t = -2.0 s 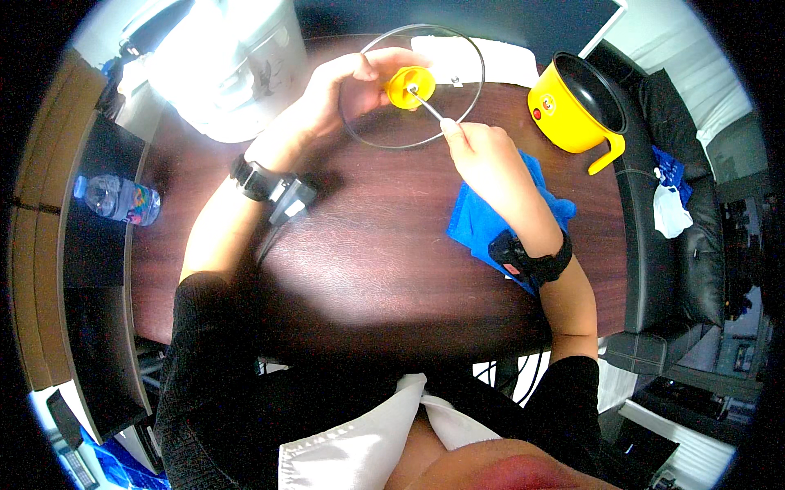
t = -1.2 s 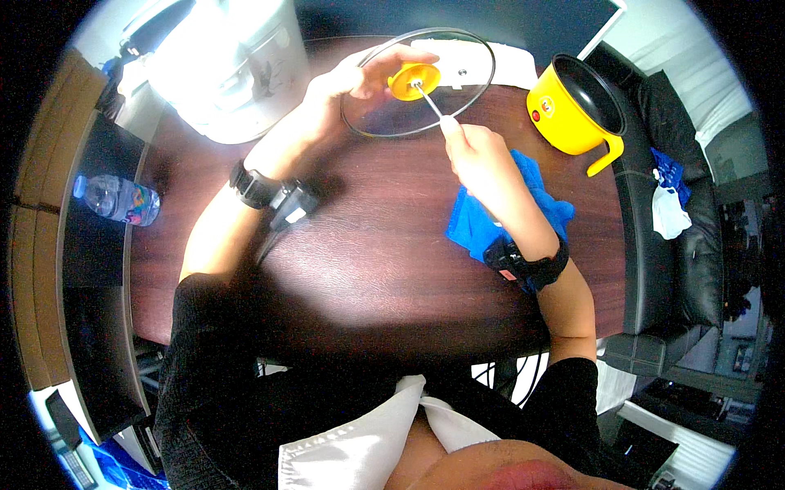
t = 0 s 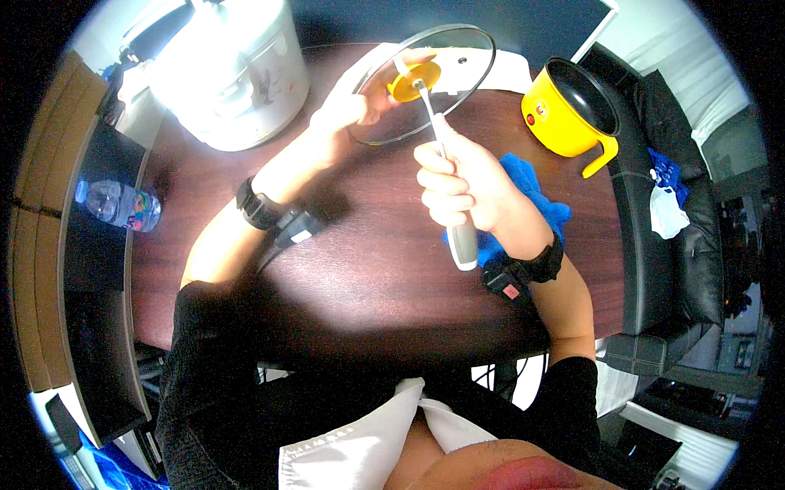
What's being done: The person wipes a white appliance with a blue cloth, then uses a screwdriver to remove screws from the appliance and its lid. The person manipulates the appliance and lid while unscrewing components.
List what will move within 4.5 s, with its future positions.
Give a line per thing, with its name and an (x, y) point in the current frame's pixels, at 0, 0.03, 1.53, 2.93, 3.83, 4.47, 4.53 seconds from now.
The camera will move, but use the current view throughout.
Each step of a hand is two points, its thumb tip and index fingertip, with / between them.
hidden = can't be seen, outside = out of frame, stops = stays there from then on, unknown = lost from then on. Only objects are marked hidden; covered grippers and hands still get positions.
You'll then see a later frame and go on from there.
screwdriver with grey and white handle: (446, 162) (445, 161) (450, 158) (436, 169) (444, 135) stops
left hand: (366, 100)/(428, 56) (367, 104)/(427, 56) (387, 124)/(417, 67) (377, 148)/(416, 56) (348, 84)/(413, 40) (354, 92)/(424, 47) (354, 91)/(425, 49)
right hand: (437, 112)/(453, 169) (436, 112)/(451, 170) (427, 122)/(443, 176) (421, 116)/(430, 179) (435, 121)/(439, 151) (439, 122)/(446, 154) (440, 121)/(448, 153)

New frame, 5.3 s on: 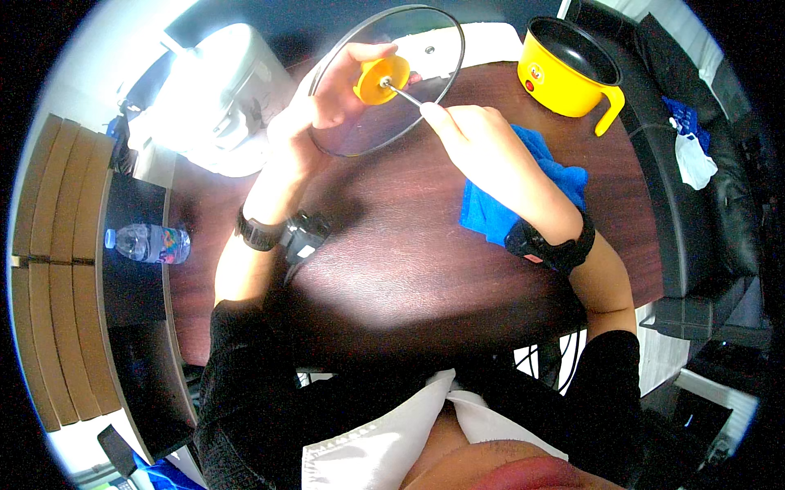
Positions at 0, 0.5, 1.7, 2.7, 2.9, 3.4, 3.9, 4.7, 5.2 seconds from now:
glass lid with yellow knob: (385, 81) (387, 89) (358, 63) (359, 61) (364, 63) (366, 65) (369, 71) (374, 76) (367, 68)
screwdriver with grey and white handle: (439, 119) (441, 120) (452, 102) (433, 114) (433, 114) (434, 115) (440, 113) (451, 107) (463, 127)
left hand: (338, 112)/(395, 46) (352, 113)/(401, 63) (311, 75)/(354, 29) (315, 97)/(356, 28) (318, 99)/(360, 30) (316, 92)/(367, 29) (312, 106)/(371, 35) (338, 114)/(385, 44) (325, 88)/(372, 35)
right hand: (424, 107)/(444, 139) (423, 113)/(446, 132) (442, 86)/(430, 95) (426, 117)/(431, 126) (425, 117)/(431, 125) (425, 118)/(434, 125) (432, 116)/(439, 121) (439, 107)/(458, 113) (436, 101)/(446, 134)

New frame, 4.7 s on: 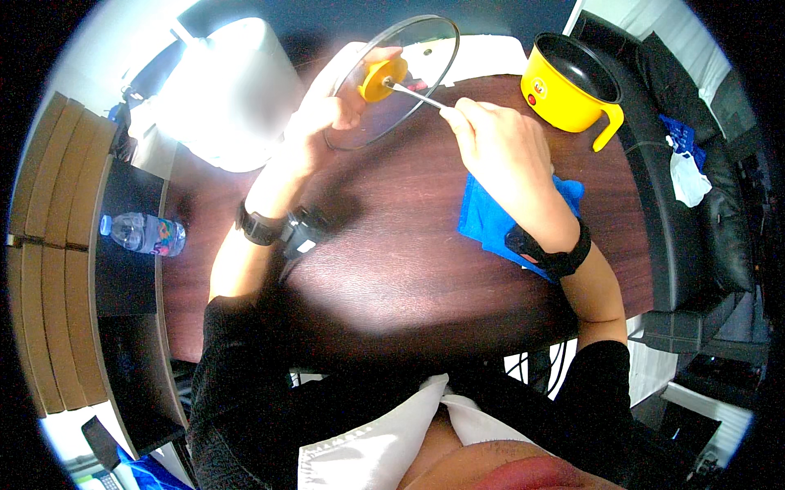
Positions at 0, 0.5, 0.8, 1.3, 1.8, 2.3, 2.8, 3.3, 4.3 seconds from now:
glass lid with yellow knob: (389, 81) (382, 72) (390, 77) (405, 89) (413, 98) (412, 104) (406, 107) (430, 91) (416, 91)
screwdriver with grey and white handle: (457, 116) (468, 136) (460, 140) (459, 130) (462, 134) (479, 144) (460, 141) (473, 154) (455, 167)
left hand: (352, 115)/(401, 51) (341, 89)/(389, 41) (347, 96)/(398, 42) (358, 113)/(417, 54) (371, 130)/(421, 67) (384, 136)/(417, 100) (389, 104)/(417, 73) (432, 178)/(421, 53) (406, 171)/(407, 47)
right hand: (446, 115)/(463, 123) (444, 109)/(451, 143) (432, 109)/(447, 153) (427, 115)/(457, 148) (428, 122)/(459, 149) (429, 125)/(461, 144) (425, 129)/(456, 147) (428, 112)/(460, 159) (421, 107)/(456, 161)

